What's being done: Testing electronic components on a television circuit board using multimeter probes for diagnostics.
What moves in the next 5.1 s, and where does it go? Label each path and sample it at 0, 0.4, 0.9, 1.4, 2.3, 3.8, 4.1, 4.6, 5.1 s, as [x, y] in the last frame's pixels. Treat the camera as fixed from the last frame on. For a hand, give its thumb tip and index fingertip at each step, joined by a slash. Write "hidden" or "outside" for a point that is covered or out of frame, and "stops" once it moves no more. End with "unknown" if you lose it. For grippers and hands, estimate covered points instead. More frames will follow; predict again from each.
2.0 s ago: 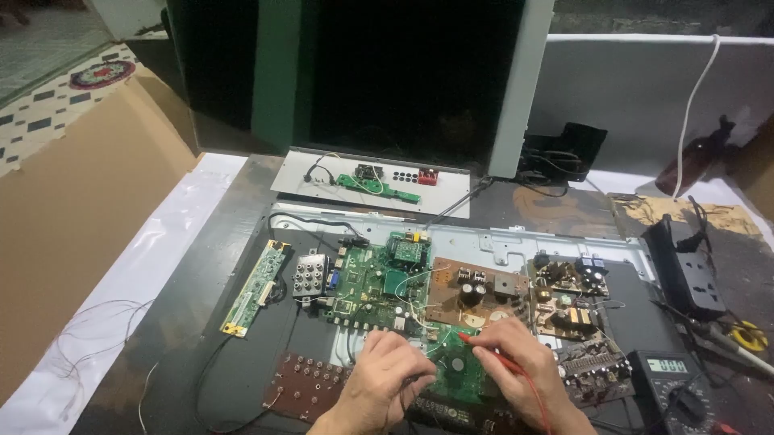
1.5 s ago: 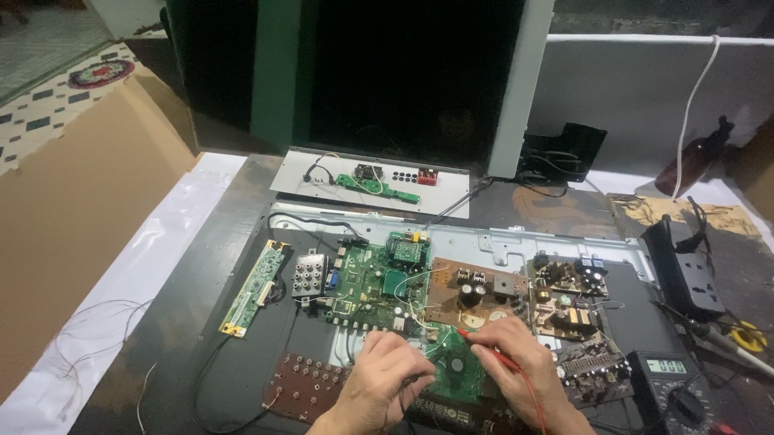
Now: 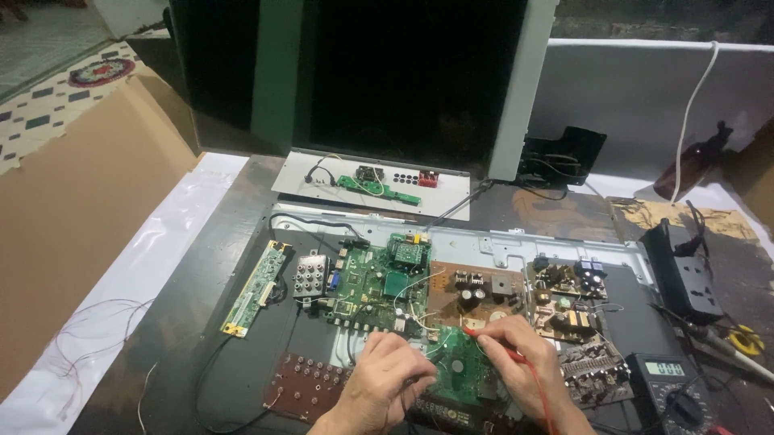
red multimeter probe: [496, 346] [497, 349] [494, 354] [492, 356] [491, 363] [490, 359] [484, 353] stops
black multimeter probe: [410, 379] [409, 380] [410, 380] [410, 381] [407, 379] [366, 361] [378, 357] [410, 338] [410, 337]
left hand: [437, 376]/[430, 375] [436, 376]/[429, 374] [436, 376]/[429, 374] [438, 378]/[430, 375] [432, 373]/[427, 372] [392, 356]/[389, 351] [404, 352]/[402, 349] [433, 334]/[430, 328] [432, 333]/[431, 329]
right hand: [482, 340]/[475, 338] [484, 342]/[476, 339] [480, 346]/[475, 349] [477, 348]/[470, 347] [476, 353]/[472, 360] [475, 351]/[476, 355] [469, 351]/[467, 345] [470, 352]/[467, 343] [474, 349]/[471, 340]

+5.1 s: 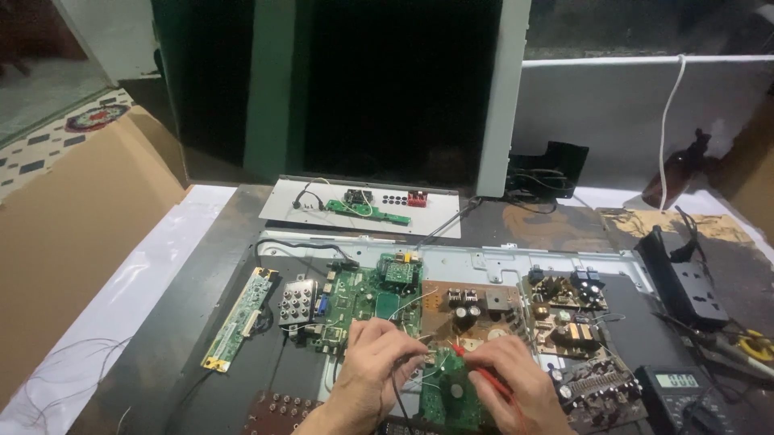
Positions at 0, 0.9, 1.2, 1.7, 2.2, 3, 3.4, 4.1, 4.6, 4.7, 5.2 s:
right hand: [472, 371]/[468, 361] [475, 370]/[477, 382] stops

